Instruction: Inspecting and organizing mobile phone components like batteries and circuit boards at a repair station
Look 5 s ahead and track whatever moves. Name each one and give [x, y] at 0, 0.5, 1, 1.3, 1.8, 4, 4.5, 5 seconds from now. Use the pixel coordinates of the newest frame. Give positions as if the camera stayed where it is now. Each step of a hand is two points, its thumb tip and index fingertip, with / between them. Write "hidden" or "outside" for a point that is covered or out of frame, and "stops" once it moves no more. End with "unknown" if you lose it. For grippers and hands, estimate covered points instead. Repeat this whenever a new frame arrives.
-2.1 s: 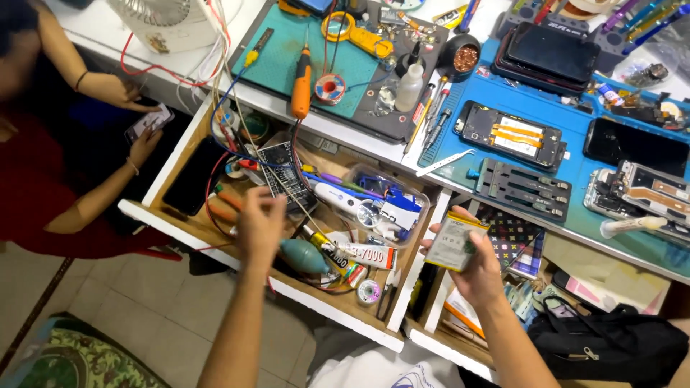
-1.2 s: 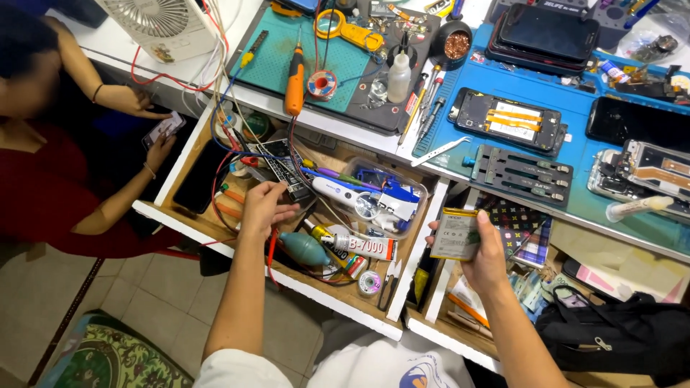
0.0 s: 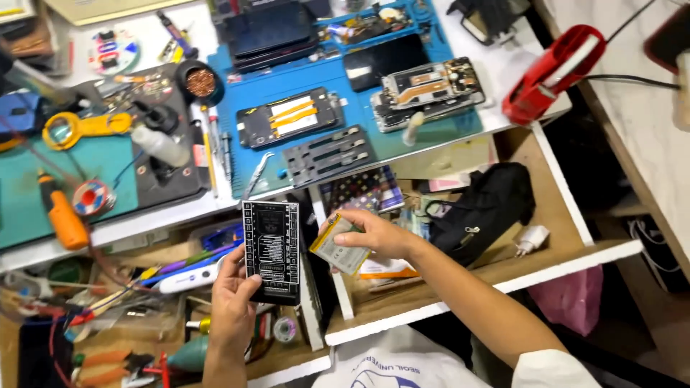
silver phone battery with yellow edges: [341, 244] [397, 252] [465, 213] [469, 210] [513, 192] hidden hidden hidden
black battery activation circuit board: [272, 252] [363, 250] [432, 210] [437, 206] [474, 203] hidden hidden [453, 168]
white handheld magnifying glass: [202, 277] [202, 277] [202, 277] [212, 280] [162, 301] [442, 56] [445, 54] [433, 81]
left hand: [259, 276]/[250, 246] [339, 274]/[334, 240] [201, 281]/[194, 253] [205, 292]/[201, 267] [151, 326]/[158, 286] [438, 63]/[445, 53] [442, 61]/[449, 51] [415, 99]/[422, 84]
right hand: [336, 240]/[322, 235] [390, 245]/[377, 242] [462, 205]/[448, 198] [469, 199]/[457, 194] [511, 184]/[495, 183] unknown

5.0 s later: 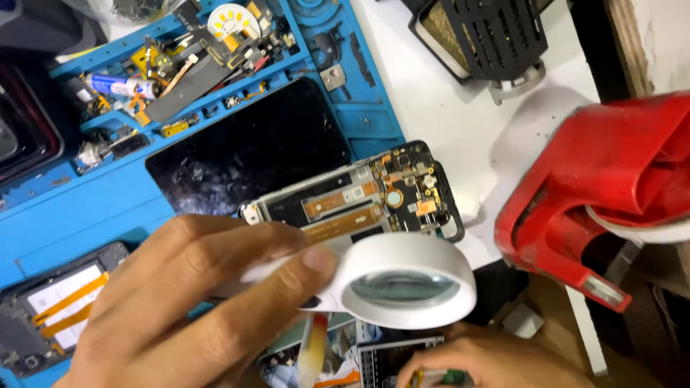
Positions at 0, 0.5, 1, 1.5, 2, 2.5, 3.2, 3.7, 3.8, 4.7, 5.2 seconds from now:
black battery activation circuit board: [397, 364] outside outside outside outside outside outside outside outside outside outside
white handheld magnifying glass: [329, 280] outside outside outside stops
left hand: [281, 363]/[295, 314] outside outside outside outside outside outside outside outside outside outside

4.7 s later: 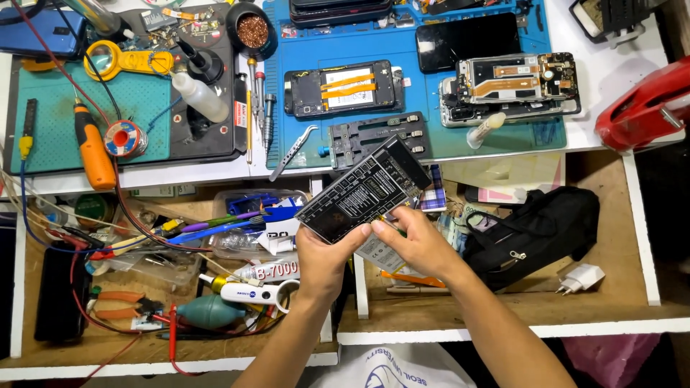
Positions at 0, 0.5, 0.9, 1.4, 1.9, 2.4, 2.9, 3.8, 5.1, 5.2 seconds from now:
right hand: [384, 227]/[377, 219] [386, 226]/[381, 224] [380, 222]/[379, 227] [373, 222]/[373, 222] [377, 217]/[386, 228] [376, 219]/[391, 229] stops

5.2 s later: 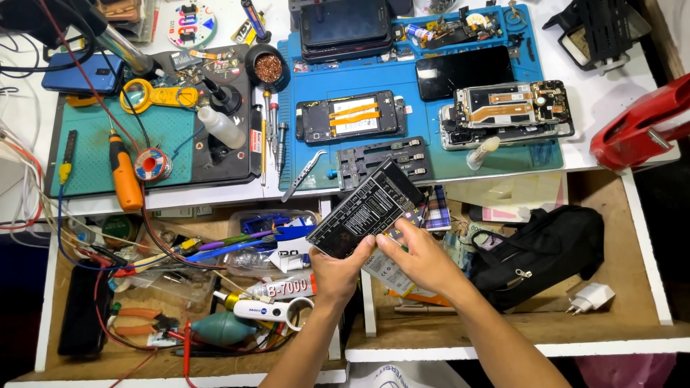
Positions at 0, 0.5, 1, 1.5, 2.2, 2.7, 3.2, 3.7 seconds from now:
right hand: [381, 238]/[395, 247] [380, 237]/[396, 248] [376, 236]/[391, 245] [380, 241]/[393, 247] [380, 240]/[392, 249] [380, 238]/[389, 247] [376, 245]/[390, 248] [372, 250]/[388, 246]

